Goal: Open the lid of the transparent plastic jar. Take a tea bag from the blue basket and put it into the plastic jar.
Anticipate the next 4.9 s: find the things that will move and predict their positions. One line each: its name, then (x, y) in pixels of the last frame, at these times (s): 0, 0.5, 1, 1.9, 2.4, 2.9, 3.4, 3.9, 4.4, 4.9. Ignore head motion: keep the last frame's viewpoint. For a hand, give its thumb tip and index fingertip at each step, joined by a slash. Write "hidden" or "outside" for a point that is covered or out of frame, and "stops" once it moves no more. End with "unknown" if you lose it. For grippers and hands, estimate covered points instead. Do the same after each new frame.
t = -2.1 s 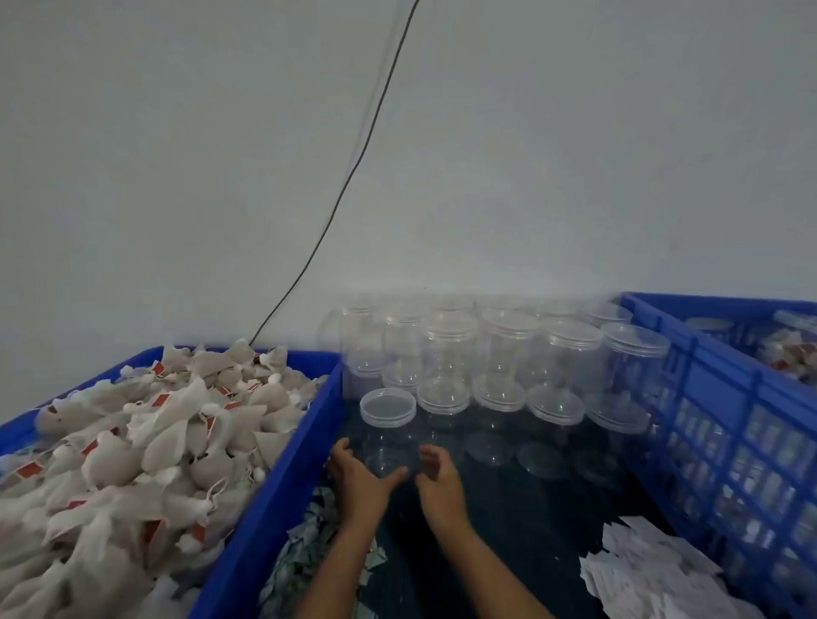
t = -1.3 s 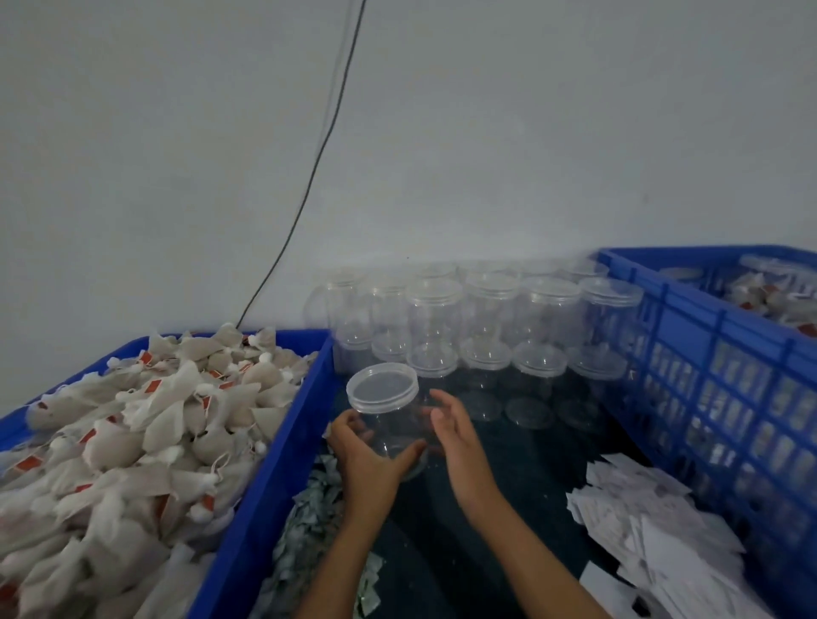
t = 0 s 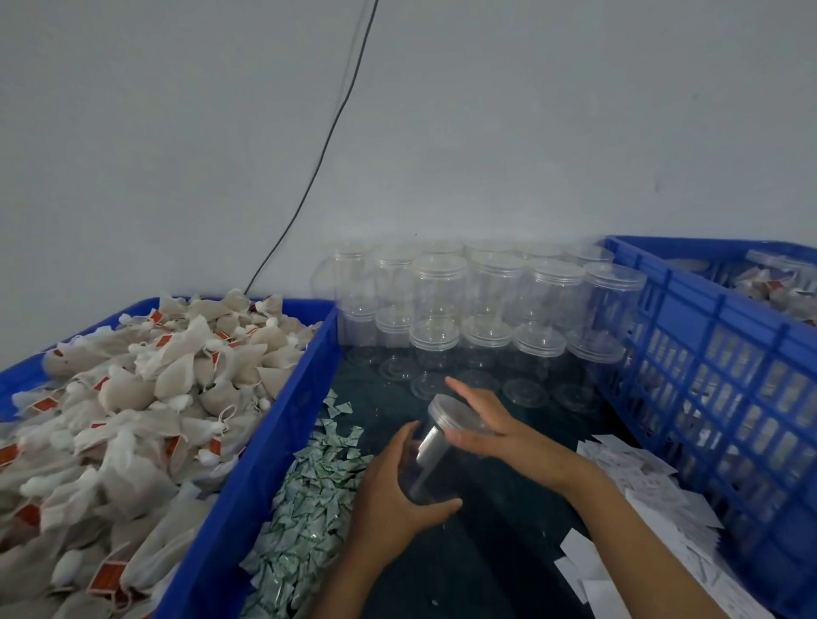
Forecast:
clear plastic jar: (438, 453) (437, 459) (446, 491) (451, 482) (424, 456) (433, 458) (430, 449) stops
clear round jar lid: (460, 417) (460, 420) (463, 423) (469, 418) (492, 453) (494, 461) stops
bunch of white tea bags with red tags: hidden hidden hidden hidden hidden hidden hidden (189, 369) (175, 355) (169, 313)
white tea bags with red tags: hidden hidden hidden hidden hidden hidden hidden (215, 364) (220, 352) (244, 335)
left hand: (464, 507)/(424, 422) (465, 512)/(420, 425) (448, 497)/(460, 467) (447, 480)/(455, 466) (447, 492)/(412, 432) (460, 507)/(418, 433) (295, 337)/(278, 306) (212, 404)/(191, 339) (204, 353)/(191, 322) (165, 295)/(170, 302)
right hand: (442, 427)/(441, 375) (435, 429)/(449, 380) (471, 455)/(433, 385) (462, 417)/(442, 384) (516, 431)/(496, 429) (503, 424)/(495, 389) (357, 346)/(340, 332) (195, 400)/(213, 350) (227, 363)/(228, 353) (249, 323)/(247, 318)

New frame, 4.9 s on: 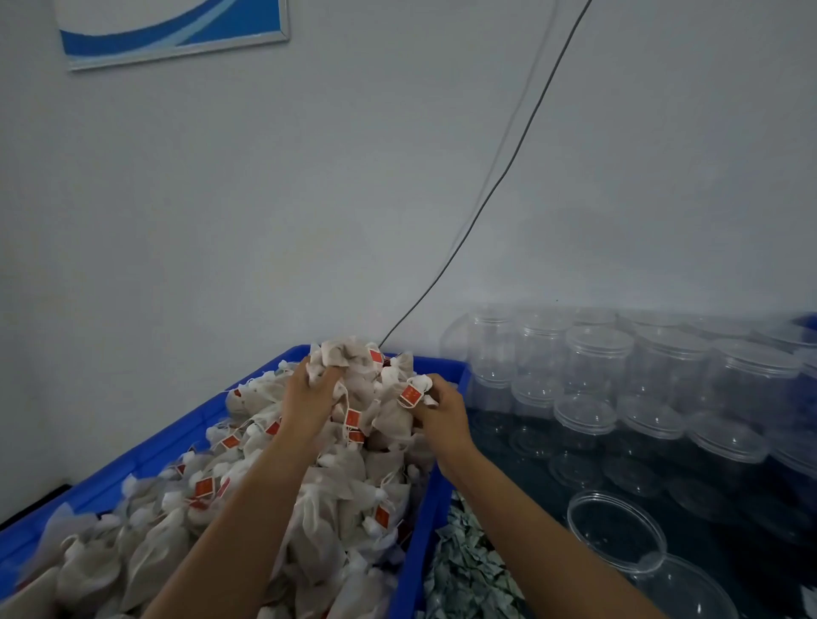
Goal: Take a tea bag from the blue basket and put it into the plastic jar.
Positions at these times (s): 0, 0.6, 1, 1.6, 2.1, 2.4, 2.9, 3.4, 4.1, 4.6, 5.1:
bunch of white tea bags with red tags: (342, 373) (325, 391) (320, 392) (423, 368) (525, 427) (531, 425) (588, 447) (556, 465) (572, 461) (556, 451) (574, 458)
white tea bags with red tags: (408, 402) (399, 406) (367, 430) (610, 425) (651, 517) (658, 500) outside stops
left hand: (342, 356)/(343, 363) (319, 375)/(319, 373) (310, 372)/(311, 372) (415, 348)/(419, 346) (517, 404)/(509, 400) (520, 403)/(516, 399) (577, 424)/(583, 427) (549, 431)/(551, 431) (548, 415)/(559, 423) (565, 443)/(547, 427) (577, 452)/(583, 444)
right hand: (407, 388)/(403, 382) (400, 398)/(395, 394) (367, 427)/(370, 433) (587, 411)/(590, 396) (630, 477)/(634, 478) (628, 474)/(631, 470) (602, 438)/(596, 411) (659, 420)/(658, 422) (587, 488)/(585, 466) (634, 480)/(653, 453) (621, 489)/(596, 452)

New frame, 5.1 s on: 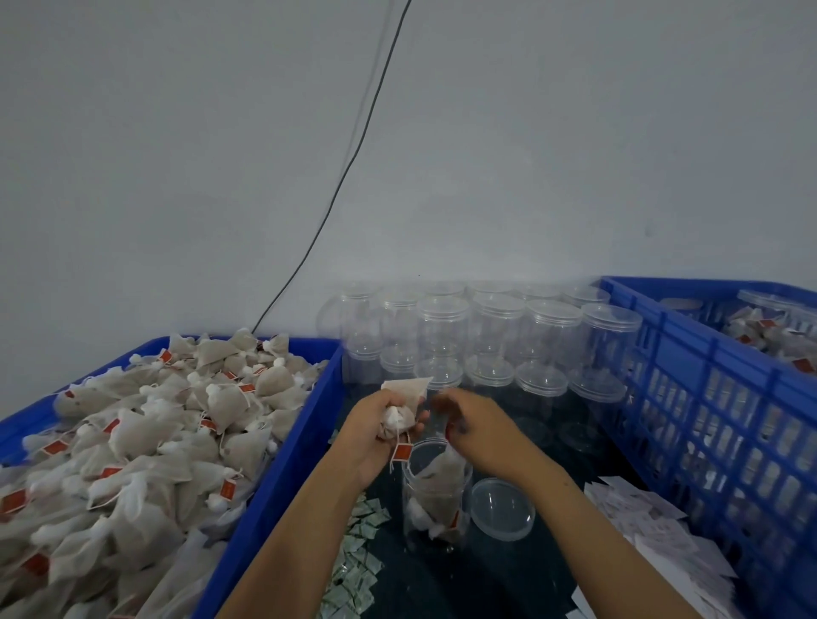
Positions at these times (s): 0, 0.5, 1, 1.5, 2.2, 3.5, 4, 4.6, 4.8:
bunch of white tea bags with red tags: (402, 408) (408, 425) (394, 432) (428, 457) (433, 504) (436, 498) stops
small green-white sachet: hidden hidden hidden hidden hidden (441, 437) (435, 479) hidden hidden
left hand: (407, 404)/(416, 397) (408, 425)/(426, 418) (404, 421)/(425, 421) (258, 375)/(261, 383) (251, 403)/(224, 367) (434, 433)/(437, 429) (439, 444)/(407, 406) (472, 530)/(405, 453) (470, 539)/(410, 458)
right hand: (443, 429)/(426, 402) (427, 409)/(420, 401) (420, 415)/(414, 409) (423, 413)/(420, 424) (437, 475)/(442, 489) (548, 527)/(520, 520) (596, 501)/(575, 474) (576, 525)/(570, 507) (574, 553)/(566, 502)

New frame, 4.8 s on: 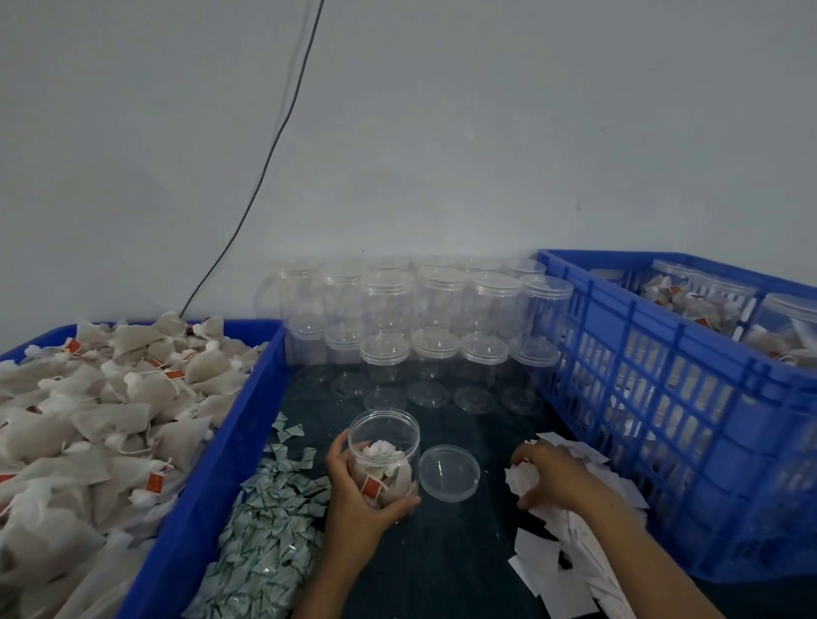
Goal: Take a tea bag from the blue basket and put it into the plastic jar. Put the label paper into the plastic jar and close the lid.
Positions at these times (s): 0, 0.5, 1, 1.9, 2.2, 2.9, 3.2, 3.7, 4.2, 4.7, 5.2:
clear plastic jar: (383, 462) (383, 461) (380, 465) (365, 455) (392, 463) (415, 469) (409, 465) (380, 449) (398, 469) (391, 456) (385, 458)
clear round jar lid: (448, 472) (448, 472) (448, 472) (443, 463) (446, 449) (432, 439) (424, 433) (423, 429) (426, 439) (434, 443) (421, 430)
bunch of white tea bags with red tags: (382, 467) (381, 468) (378, 470) (366, 462) (390, 472) (405, 478) (399, 474) (380, 449) (388, 471) (390, 460) (387, 462)
white label paper: (523, 477) (520, 451) (378, 433) (352, 427) (389, 431) hidden hidden hidden hidden hidden hidden
left hand: (420, 504)/(357, 432) (422, 507)/(359, 435) (419, 506)/(357, 433) (406, 490)/(348, 428) (425, 512)/(373, 428) (442, 521)/(398, 423) (439, 514)/(394, 418) (382, 449)/(358, 422) (367, 444)/(405, 466) (389, 458)/(358, 423) (370, 452)/(379, 448)
right hand: (515, 505)/(508, 461) (514, 458)/(514, 455) (364, 422)/(374, 414) (424, 494)/(452, 424) (422, 494)/(453, 392) (409, 456)/(406, 407) (402, 456)/(393, 412) (409, 431)/(416, 393) (411, 471)/(398, 431) (413, 426)/(412, 390) (412, 431)/(410, 394)

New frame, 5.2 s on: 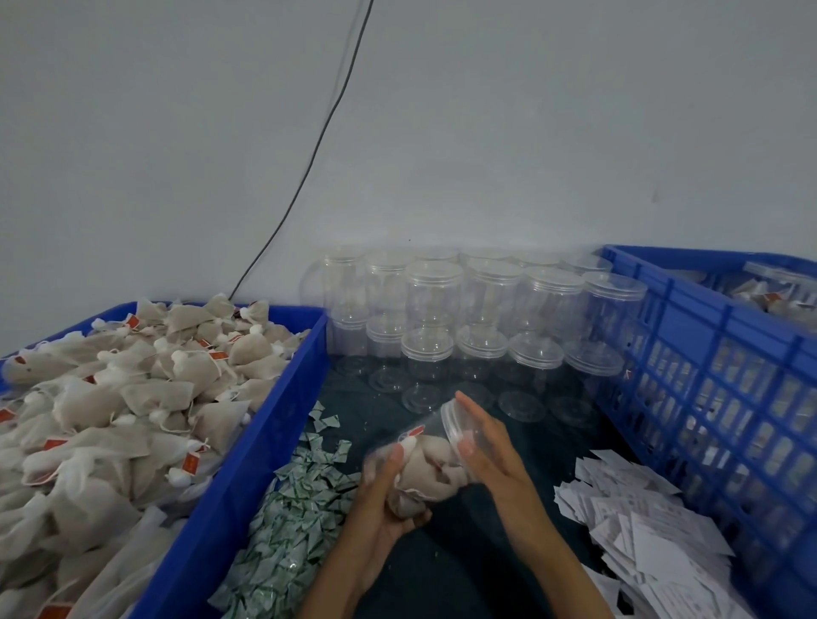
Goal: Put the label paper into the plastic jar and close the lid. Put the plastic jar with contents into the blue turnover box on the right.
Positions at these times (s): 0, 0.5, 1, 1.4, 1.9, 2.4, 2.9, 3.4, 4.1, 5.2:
clear plastic jar: (423, 462) (440, 430) (463, 407) (494, 340) hidden hidden hidden (722, 298) hidden (729, 288)
clear round jar lid: (466, 438) (488, 401) (493, 355) (534, 292) hidden hidden hidden (727, 272) hidden (736, 266)
bunch of white tea bags with red tags: (425, 467) (444, 437) (460, 416) (495, 338) hidden hidden hidden hidden hidden hidden
left hand: (407, 454)/(417, 450) (418, 421)/(431, 429) (426, 392)/(459, 400) (486, 343)/(475, 326) unknown
right hand: (454, 436)/(454, 395) (469, 395)/(468, 362) (462, 357)/(486, 330) (466, 330)/(505, 314) unknown

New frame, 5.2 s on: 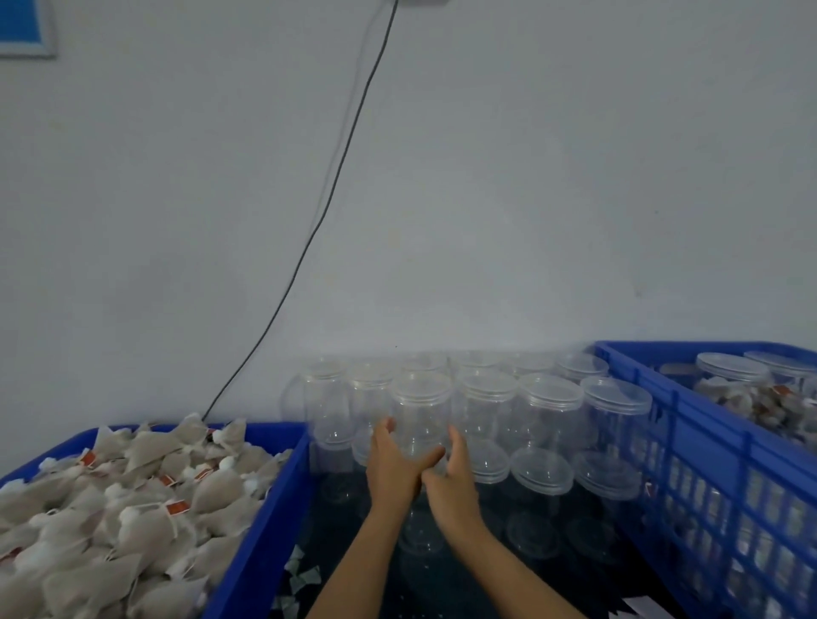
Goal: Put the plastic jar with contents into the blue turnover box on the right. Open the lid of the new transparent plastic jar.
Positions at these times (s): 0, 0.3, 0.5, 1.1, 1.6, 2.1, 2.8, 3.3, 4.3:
clear plastic jar: (421, 422) (421, 441) (430, 517) outside outside outside outside stops
clear round jar lid: (421, 387) (426, 401) (443, 480) outside (461, 610) (498, 581) outside stops
white tea bag with red tag: hidden hidden hidden hidden hidden hidden hidden (113, 537) (49, 548)
left hand: (444, 447)/(393, 415) (459, 463)/(389, 422) (476, 564)/(396, 485) outside outside outside (315, 526)/(297, 474) (78, 540)/(45, 516) (68, 519)/(68, 524)
right hand: (427, 472)/(449, 419) (437, 491)/(449, 429) (474, 497)/(481, 454) outside/(417, 567) outside/(440, 557) (519, 544)/(469, 564) (428, 522)/(432, 487) (152, 515)/(146, 488) (32, 539)/(84, 507)

